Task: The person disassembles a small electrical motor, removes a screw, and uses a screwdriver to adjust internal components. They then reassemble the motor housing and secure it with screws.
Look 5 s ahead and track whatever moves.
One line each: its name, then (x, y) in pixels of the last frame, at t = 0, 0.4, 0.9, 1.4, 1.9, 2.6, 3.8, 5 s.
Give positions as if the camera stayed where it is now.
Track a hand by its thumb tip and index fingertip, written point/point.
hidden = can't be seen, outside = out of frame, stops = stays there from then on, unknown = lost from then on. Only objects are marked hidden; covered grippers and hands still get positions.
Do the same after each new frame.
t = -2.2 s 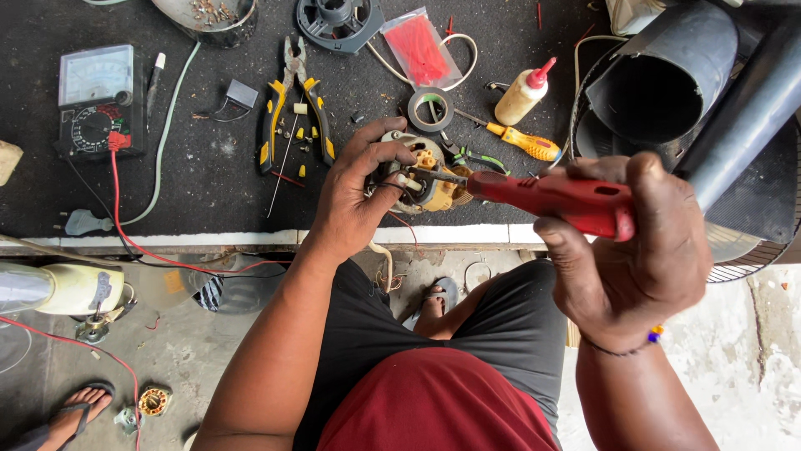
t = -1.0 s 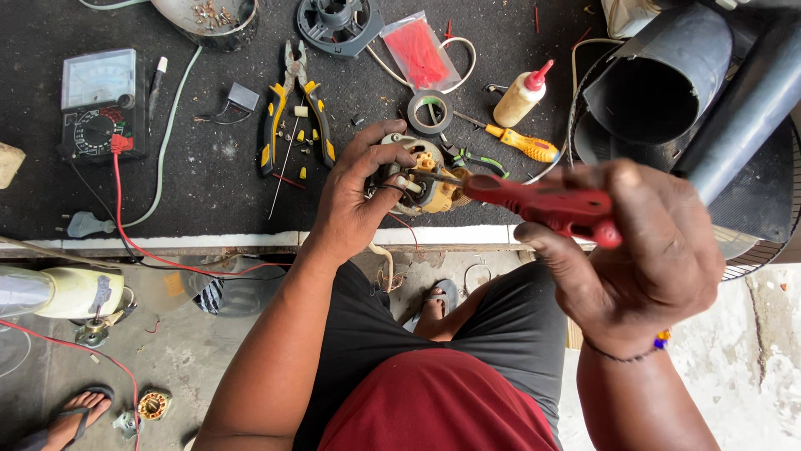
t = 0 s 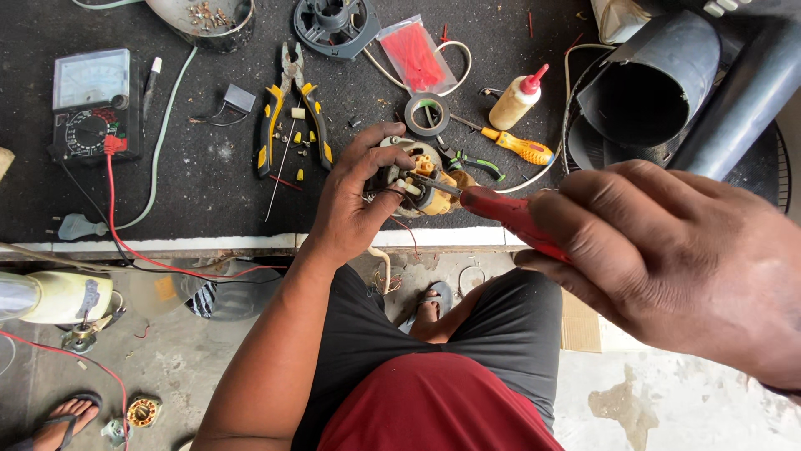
red-handled screwdriver: (503, 210) (519, 187) (508, 202) (494, 188) (485, 194) (470, 192) (495, 162) (495, 162)
metal electric fan motor: (414, 178) (413, 180) (413, 180) (416, 173) (413, 177) (413, 180) (412, 180) (446, 198)
left hand: (396, 187)/(408, 166) (393, 192)/(407, 170) (395, 189)/(407, 168) (395, 180)/(411, 159) (392, 185)/(406, 166) (393, 186)/(407, 167) (400, 194)/(363, 142) (470, 243)/(433, 160)
right hand: (516, 261)/(532, 200) (549, 209)/(584, 138) (498, 258)/(534, 148) (538, 203)/(488, 159) (524, 226)/(485, 178) (525, 220)/(496, 189) (450, 225)/(488, 143) (478, 216)/(465, 157)

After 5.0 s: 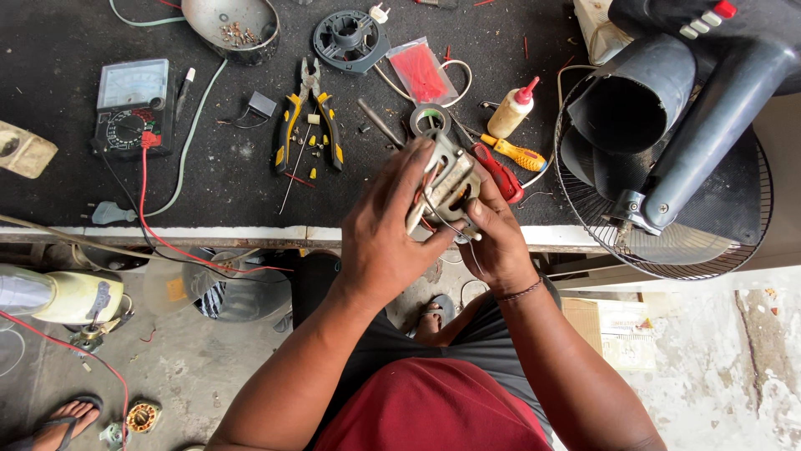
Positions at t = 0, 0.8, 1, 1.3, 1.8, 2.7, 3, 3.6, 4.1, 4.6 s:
metal electric fan motor: (444, 185) (421, 163) (414, 159) (413, 162) (390, 168) (389, 180) stops
plastic bag of red cable ties: (421, 73) (421, 73) (421, 73) (421, 73) (421, 73) (413, 59) (417, 52) (412, 50) (412, 48) (412, 41)
left hand: (465, 223)/(432, 141) (426, 205)/(381, 151) (405, 187)/(374, 147) (381, 168)/(373, 145) (366, 188)/(349, 161) (361, 189)/(357, 158) stops
right hand: (474, 205)/(464, 155) (439, 211)/(456, 139) (422, 206)/(441, 138) (410, 204)/(439, 132) (396, 206)/(409, 138) (436, 89)/(424, 79) (444, 56)/(439, 48) (433, 85)/(429, 72) (431, 74)/(432, 75) (432, 74)/(433, 75)

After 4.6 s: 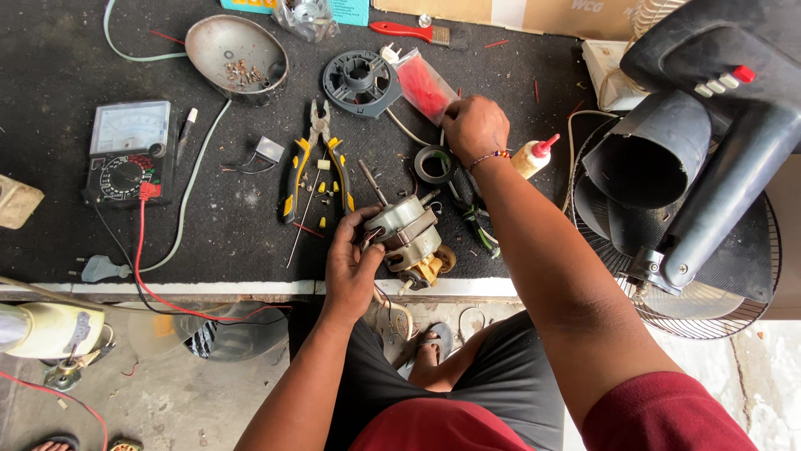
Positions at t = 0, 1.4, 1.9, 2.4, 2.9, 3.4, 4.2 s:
metal electric fan motor: (408, 236) (411, 246) (425, 243) (439, 241) (449, 236) (450, 246) (465, 248)
left hand: (380, 243)/(375, 211) (392, 252)/(384, 213) (408, 253)/(395, 219) (447, 281)/(433, 220) (454, 255)/(449, 206) (457, 239)/(467, 215) (477, 235)/(484, 216)
right hand: (445, 118)/(445, 118) (549, 206)/(550, 207) (409, 288)/(452, 218) (451, 254)/(445, 223) (455, 241)/(448, 247) (465, 243)/(460, 252) (507, 256)/(504, 252)

